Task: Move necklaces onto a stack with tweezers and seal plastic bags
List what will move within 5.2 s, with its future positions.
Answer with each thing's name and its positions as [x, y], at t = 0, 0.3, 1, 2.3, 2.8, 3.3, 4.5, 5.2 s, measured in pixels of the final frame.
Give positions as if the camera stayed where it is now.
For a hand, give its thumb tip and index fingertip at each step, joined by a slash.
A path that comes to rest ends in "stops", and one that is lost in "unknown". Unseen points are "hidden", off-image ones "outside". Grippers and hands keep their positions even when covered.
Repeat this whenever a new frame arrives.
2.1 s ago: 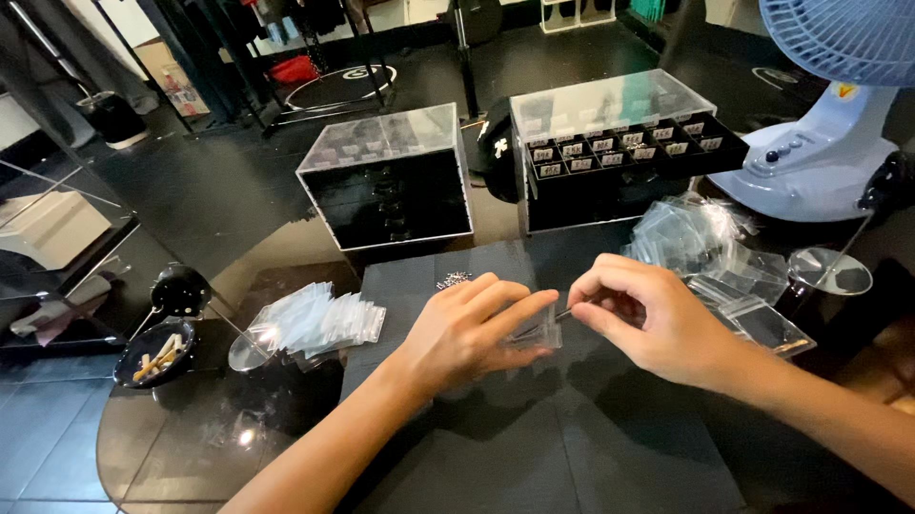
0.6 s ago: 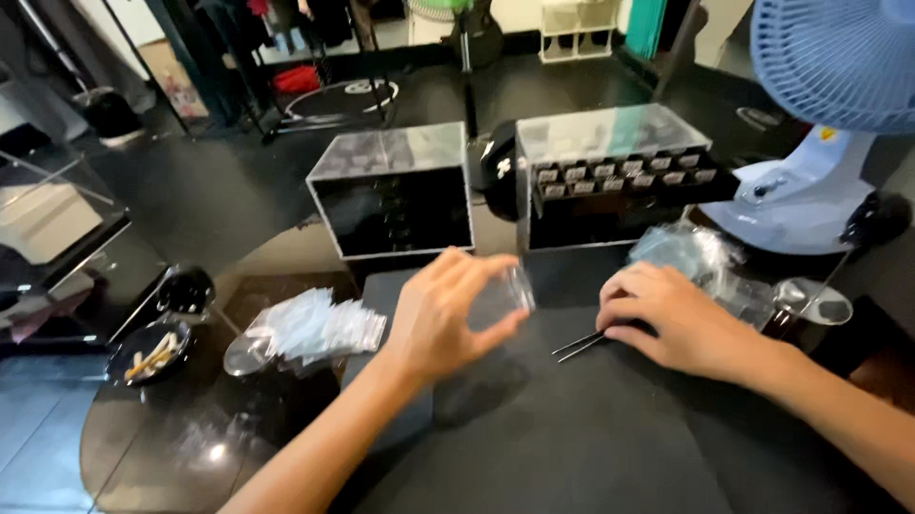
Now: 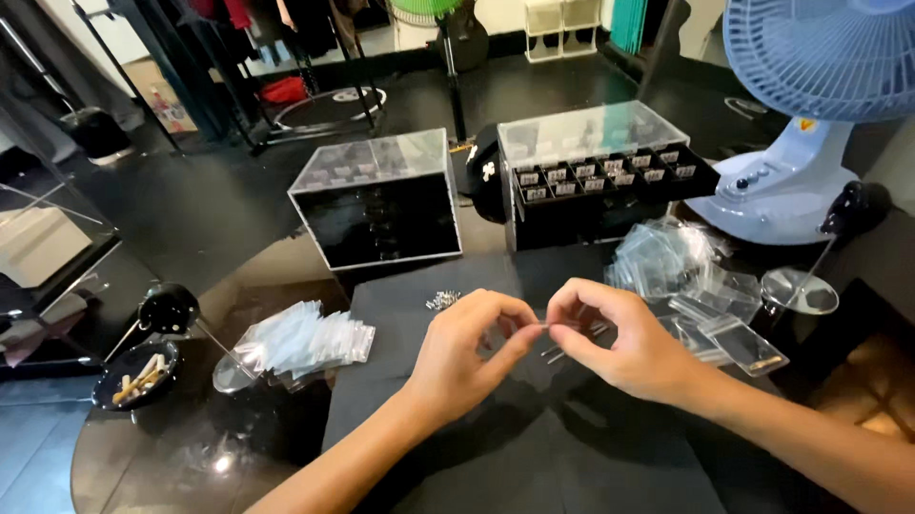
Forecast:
small clear zip bag: [523, 328] [535, 341] [493, 293] hidden hidden hidden hidden hidden
small clear zip bag: hidden hidden hidden [555, 325] [550, 358] [538, 389] [540, 370] [535, 364]
left hand: [540, 333]/[533, 325] [537, 346]/[533, 343] [470, 281]/[474, 289] [525, 333]/[528, 313] [521, 334]/[527, 345] [535, 342]/[544, 327] [535, 346]/[535, 348] [546, 366]/[546, 340]
right hand: [549, 330]/[548, 327] [547, 341]/[552, 349] [566, 307]/[557, 289] [559, 348]/[549, 307] [559, 333]/[556, 342] [553, 347]/[552, 366] [544, 359]/[548, 371] [548, 345]/[569, 359]

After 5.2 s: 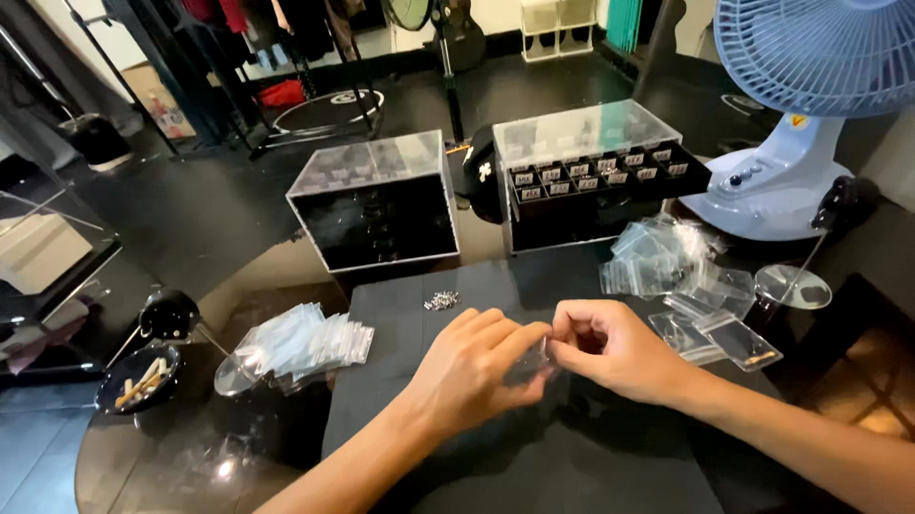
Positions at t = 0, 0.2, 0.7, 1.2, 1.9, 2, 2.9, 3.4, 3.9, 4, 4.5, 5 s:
metal tweezers: hidden [565, 348] [563, 308] [559, 345] [542, 341] [541, 339] [547, 322] [556, 283] [467, 282] [470, 279] [543, 347] [543, 347]
small clear zip bag: [530, 363] [508, 332] [493, 330] [520, 354] [517, 351] [518, 352] [513, 331] [435, 277] [399, 259] [407, 258] [490, 315] [516, 325]
left hand: [541, 364]/[541, 339] [518, 344]/[521, 307] [503, 346]/[509, 302] [526, 367]/[537, 315] [530, 360]/[534, 316] [529, 359]/[534, 316] [523, 341]/[527, 298] [456, 284]/[449, 251] [418, 263]/[404, 237] [427, 268]/[411, 238] [508, 335]/[497, 293] [516, 325]/[519, 318]
right hand: [543, 343]/[564, 357] [570, 336]/[563, 324] [582, 325]/[571, 319] [568, 342]/[560, 343] [548, 340]/[548, 340] [548, 337]/[546, 337] [548, 325]/[544, 321] [569, 280]/[565, 282] [471, 286]/[477, 282] [478, 282]/[479, 278] [539, 327]/[528, 327] [537, 328]/[532, 322]

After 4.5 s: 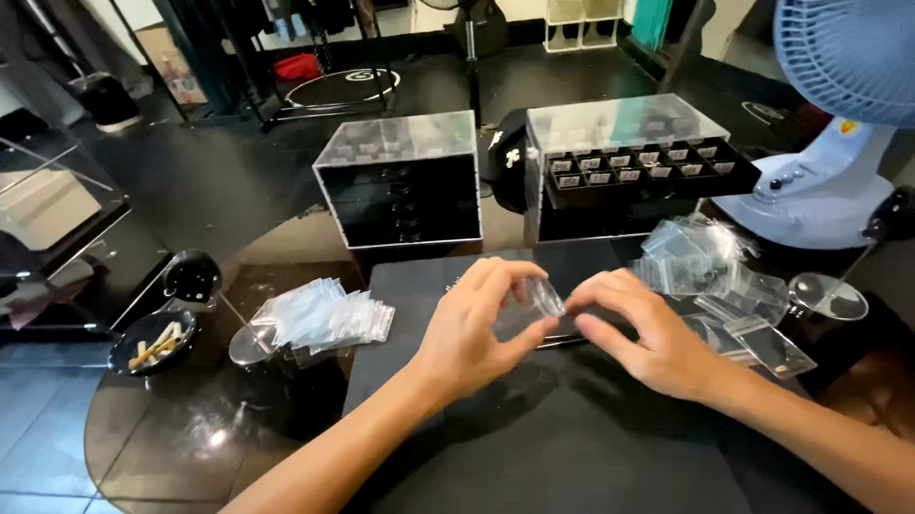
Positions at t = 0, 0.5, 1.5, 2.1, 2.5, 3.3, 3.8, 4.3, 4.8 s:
small clear zip bag: [532, 303] [558, 315] [568, 329] [580, 333] [578, 334] [578, 322] [536, 285] [326, 291] hidden
left hand: [549, 324]/[542, 280] [560, 315]/[563, 308] [573, 331]/[576, 327] [572, 337]/[572, 338] [574, 337]/[573, 341] [579, 326]/[576, 327] [517, 268]/[533, 279] [325, 281]/[332, 286] [362, 255]/[374, 243]
right hand: [579, 319]/[565, 318] [579, 320]/[574, 314] [584, 326]/[583, 331] [592, 329]/[599, 332] [592, 334]/[600, 339] [588, 319]/[589, 327] [601, 308]/[586, 294] [655, 289]/[654, 300] [664, 300]/[666, 272]

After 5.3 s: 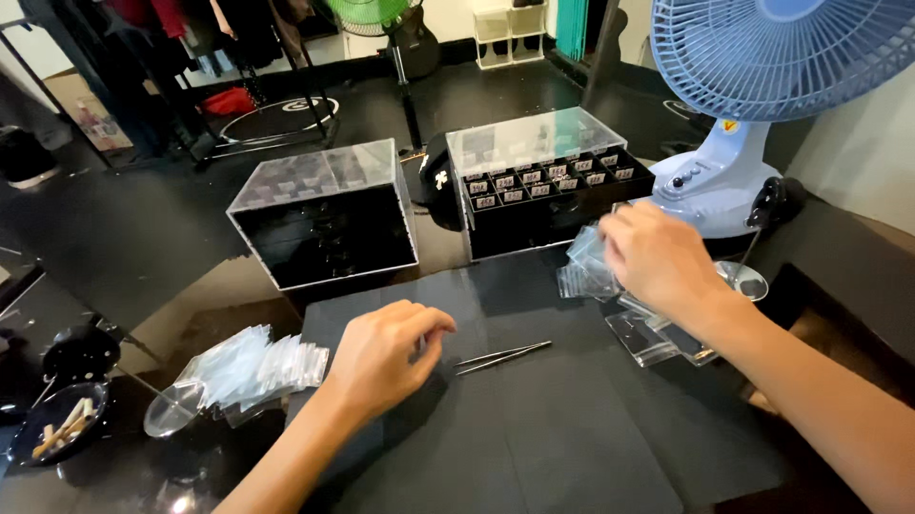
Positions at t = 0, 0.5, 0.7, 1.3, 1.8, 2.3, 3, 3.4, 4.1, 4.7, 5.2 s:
metal tweezers: [503, 356] [503, 356] [503, 356] [503, 356] [503, 356] [503, 356] [503, 356] [499, 354] [504, 314] [484, 347] [490, 340]
small clear zip bag: hidden [504, 351] [492, 360] [478, 373] [478, 385] [487, 392] [474, 358] [453, 344] [442, 334] [461, 350] [464, 352]
left hand: [435, 336]/[447, 335] [499, 363]/[500, 344] [499, 363]/[487, 337] [481, 353]/[490, 335] [484, 350]/[474, 358] [490, 368]/[485, 375] [491, 373]/[492, 327] [473, 355]/[471, 315] [465, 348]/[460, 303] [480, 364]/[476, 318] [485, 362]/[481, 319]
right hand: [612, 244]/[614, 245] [509, 329]/[501, 336] [505, 339]/[491, 337] [497, 349]/[486, 346] [491, 359]/[483, 362] [493, 367]/[494, 366] [498, 348]/[494, 341] [518, 349]/[512, 342] [532, 311]/[525, 307] [502, 344]/[494, 345] [500, 334]/[493, 340]

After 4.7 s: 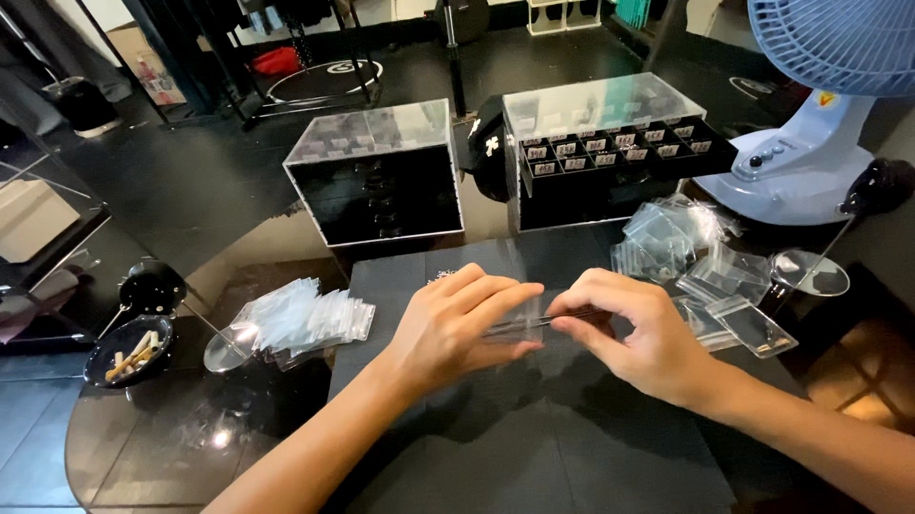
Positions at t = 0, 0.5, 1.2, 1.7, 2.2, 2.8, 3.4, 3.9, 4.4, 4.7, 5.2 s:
metal tweezers: [543, 320] [548, 314] [563, 285] [476, 265] [552, 326] [565, 331] stops
small clear zip bag: [516, 321] [520, 323] [492, 298] [434, 242] [485, 269] [522, 312] [547, 326] [550, 318] [440, 244] [318, 282] hidden
left hand: [534, 337]/[536, 290] [540, 336]/[541, 291] [508, 316]/[513, 268] [455, 255]/[435, 213] [506, 294]/[481, 244] [546, 313]/[543, 303] [551, 328]/[547, 328] [548, 320]/[541, 325] [423, 229]/[431, 233] [304, 270]/[323, 267] [326, 259]/[342, 252]
right hand: [560, 319]/[550, 319] [555, 308]/[547, 314] [581, 284]/[576, 290] [499, 265]/[502, 260] [573, 319]/[577, 317] [561, 311]/[562, 315] [564, 324]/[566, 325] [571, 318]/[573, 324] [620, 264]/[616, 250] [628, 274]/[630, 242] [624, 280]/[623, 250]

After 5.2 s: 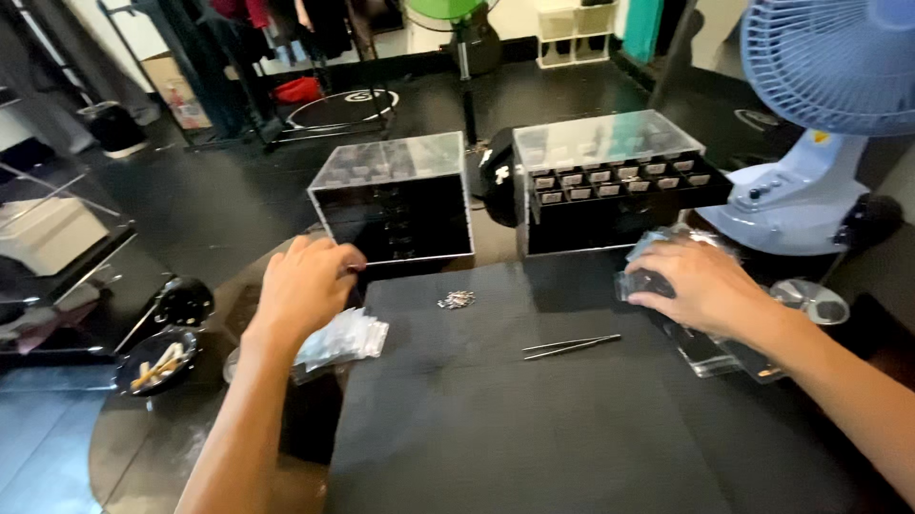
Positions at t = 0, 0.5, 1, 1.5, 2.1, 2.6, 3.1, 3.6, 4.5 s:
metal tweezers: [572, 346] [572, 346] [572, 346] [572, 346] [572, 346] [572, 346] [572, 346] [572, 346] [582, 294]
small clear zip bag: hidden hidden [595, 271] [552, 370] [556, 375] [552, 374] [556, 361] [544, 348] [508, 324]
left hand: [346, 274]/[361, 268] [492, 323]/[496, 318] [535, 328]/[526, 290] [559, 340]/[559, 320] [560, 345]/[565, 341] [555, 345]/[548, 345] [559, 354]/[549, 347] [568, 361]/[555, 320] [537, 337]/[521, 297]
right hand: [630, 301]/[628, 272] [638, 293]/[639, 287] [617, 269]/[610, 272] [567, 335]/[561, 339] [571, 339]/[547, 327] [558, 352]/[551, 345] [569, 344]/[559, 347] [563, 338]/[569, 340] [609, 301]/[603, 302]

